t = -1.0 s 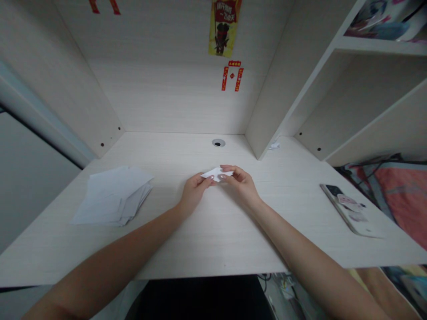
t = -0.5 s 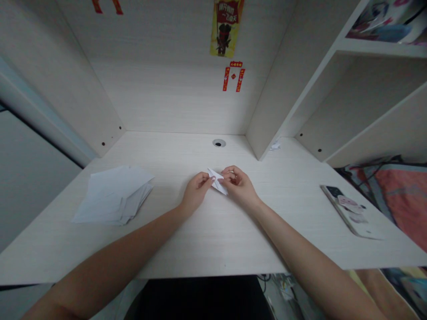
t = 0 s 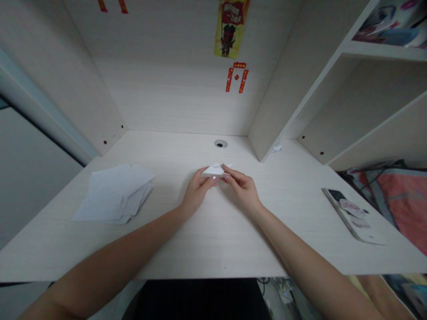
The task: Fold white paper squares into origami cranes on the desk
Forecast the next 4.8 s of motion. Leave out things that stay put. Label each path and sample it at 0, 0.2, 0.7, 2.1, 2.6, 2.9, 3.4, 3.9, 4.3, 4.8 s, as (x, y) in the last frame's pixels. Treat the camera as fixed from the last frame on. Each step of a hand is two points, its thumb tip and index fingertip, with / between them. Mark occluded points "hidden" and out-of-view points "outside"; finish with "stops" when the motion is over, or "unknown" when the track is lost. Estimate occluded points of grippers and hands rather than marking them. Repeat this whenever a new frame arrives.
folded white origami paper: (215, 171) (215, 173) (214, 173) (216, 177) (216, 177) (216, 177) (216, 179) (216, 178) (216, 175) (216, 174)
left hand: (215, 177)/(212, 168) (214, 176)/(208, 164) (214, 177)/(214, 168) (215, 180)/(216, 169) (216, 182)/(216, 168) (215, 181)/(217, 170) (216, 181)/(219, 178) (213, 179)/(213, 179) stops
right hand: (225, 177)/(222, 167) (223, 182)/(219, 172) (219, 183)/(218, 172) (217, 186)/(218, 180) (217, 184)/(216, 179) (218, 184)/(217, 180) (220, 181)/(218, 181) (221, 182)/(220, 181) (221, 182)/(221, 181) (222, 180)/(223, 179)

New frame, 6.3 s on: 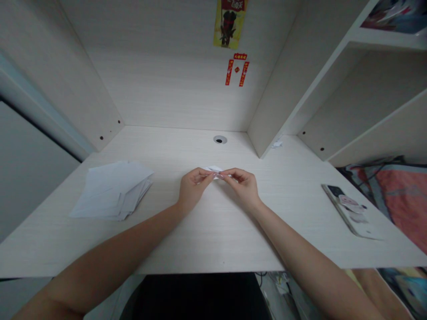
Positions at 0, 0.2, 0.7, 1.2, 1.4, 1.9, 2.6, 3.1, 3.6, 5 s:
left hand: (215, 176)/(213, 175) (215, 176)/(213, 175) (214, 176)/(212, 175) (215, 176)/(213, 176) (214, 175)/(212, 174) (215, 176)/(211, 176) (217, 178)/(206, 169) (217, 178)/(204, 173) (213, 176)/(202, 170) (212, 176)/(204, 162)

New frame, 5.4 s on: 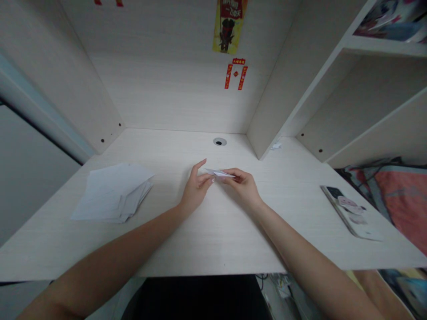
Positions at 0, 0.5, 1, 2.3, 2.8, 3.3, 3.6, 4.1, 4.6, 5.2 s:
left hand: (215, 179)/(207, 161) (217, 181)/(217, 174) (215, 179)/(216, 176) (215, 178)/(216, 177) (214, 178)/(215, 177) (215, 178)/(215, 176) (215, 178)/(215, 175) (215, 178)/(213, 168) stops

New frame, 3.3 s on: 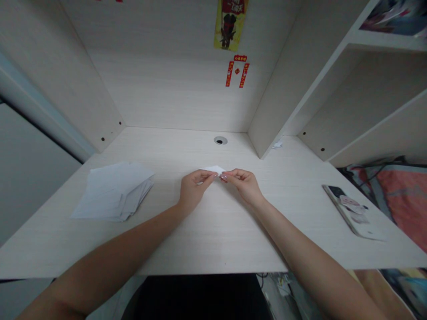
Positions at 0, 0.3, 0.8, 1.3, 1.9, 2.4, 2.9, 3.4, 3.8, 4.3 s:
left hand: (216, 177)/(216, 175) (216, 176)/(215, 174) (216, 177)/(214, 167) (216, 176)/(212, 164) (216, 176)/(212, 165) (216, 176)/(212, 165) (216, 176)/(212, 165) (217, 178)/(215, 168) stops

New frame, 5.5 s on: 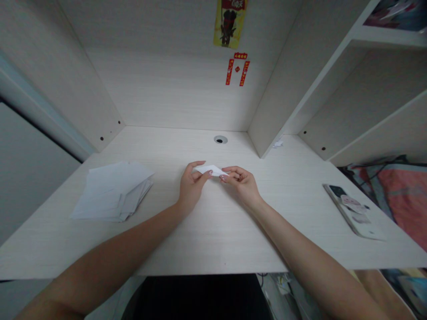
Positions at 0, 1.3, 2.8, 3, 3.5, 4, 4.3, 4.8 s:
folded white origami paper: (211, 170) (217, 171) stops
left hand: (212, 172)/(204, 163) (216, 177)/(216, 167) (216, 176)/(213, 176) (216, 177)/(213, 177) (216, 176)/(212, 176) (215, 177)/(211, 177) (216, 177)/(211, 179) (215, 176)/(208, 171)

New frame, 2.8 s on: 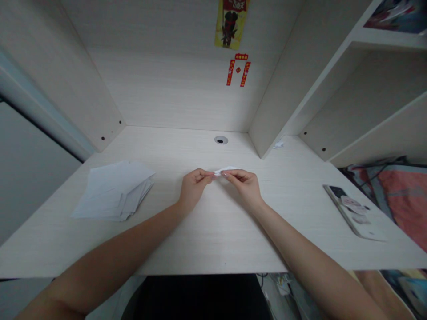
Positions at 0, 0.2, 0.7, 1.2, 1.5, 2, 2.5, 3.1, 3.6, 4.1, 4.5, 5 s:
left hand: (216, 177)/(214, 177) (217, 177)/(214, 177) (217, 176)/(212, 176) (216, 177)/(212, 178) (217, 177)/(212, 179) (216, 176)/(209, 171) (218, 177)/(217, 174) (218, 179)/(217, 174) (218, 179)/(218, 175) (221, 182)/(213, 171) (223, 182)/(220, 185) (222, 181)/(221, 185)

